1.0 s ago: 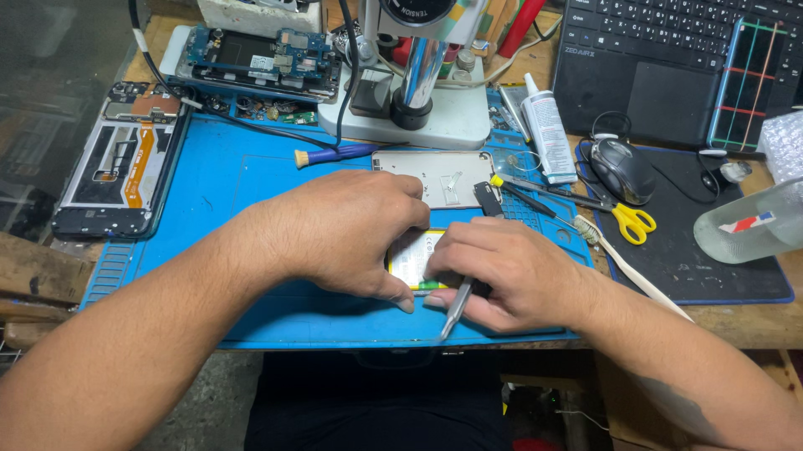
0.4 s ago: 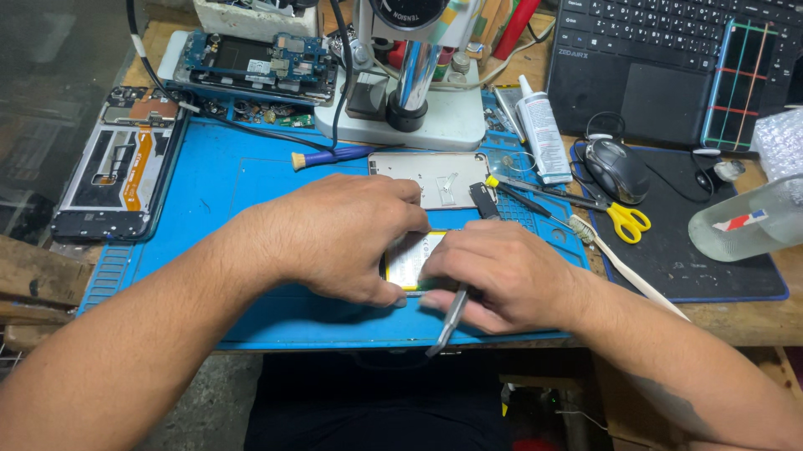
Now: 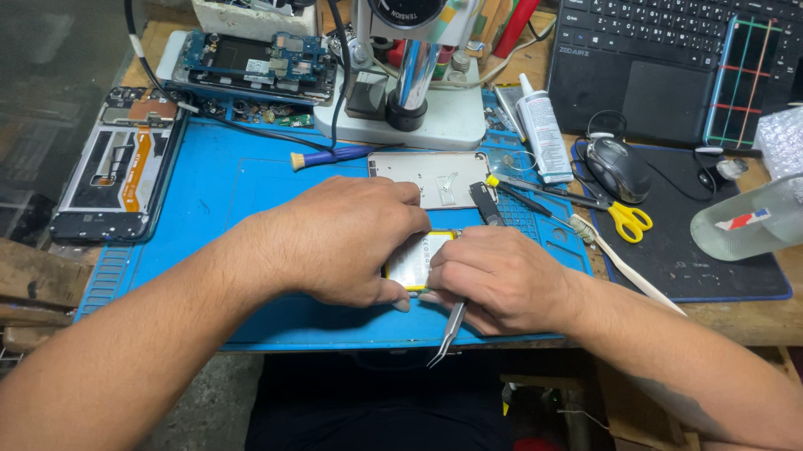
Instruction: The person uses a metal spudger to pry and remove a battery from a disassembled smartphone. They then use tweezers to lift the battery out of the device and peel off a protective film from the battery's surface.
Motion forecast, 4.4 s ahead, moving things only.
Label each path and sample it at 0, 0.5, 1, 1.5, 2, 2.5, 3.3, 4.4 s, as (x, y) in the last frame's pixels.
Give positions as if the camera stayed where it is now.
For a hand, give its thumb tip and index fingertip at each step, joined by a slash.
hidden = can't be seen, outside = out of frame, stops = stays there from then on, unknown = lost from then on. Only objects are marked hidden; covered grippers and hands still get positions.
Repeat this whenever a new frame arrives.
yellow-edged phone battery: (419, 259) (422, 251) (428, 210) (445, 168) (455, 179) (459, 176) (467, 166) (492, 149)
curved metal tweezers: (452, 323) (470, 297) (518, 186) (516, 189) (535, 179) (535, 183) (545, 178) (548, 189)
left hand: (398, 310)/(417, 240) (397, 312)/(413, 233) (424, 210)/(402, 206) (434, 175)/(444, 165) (428, 158)/(428, 168) (428, 164)/(431, 169) (435, 172)/(441, 160) (464, 179)/(460, 110)
right hand: (433, 302)/(444, 287) (440, 270)/(447, 252) (479, 178)/(472, 162) (477, 186)/(474, 178) (496, 175)/(489, 173) (495, 174)/(492, 169) (500, 167)/(498, 154) (509, 168)/(517, 169)

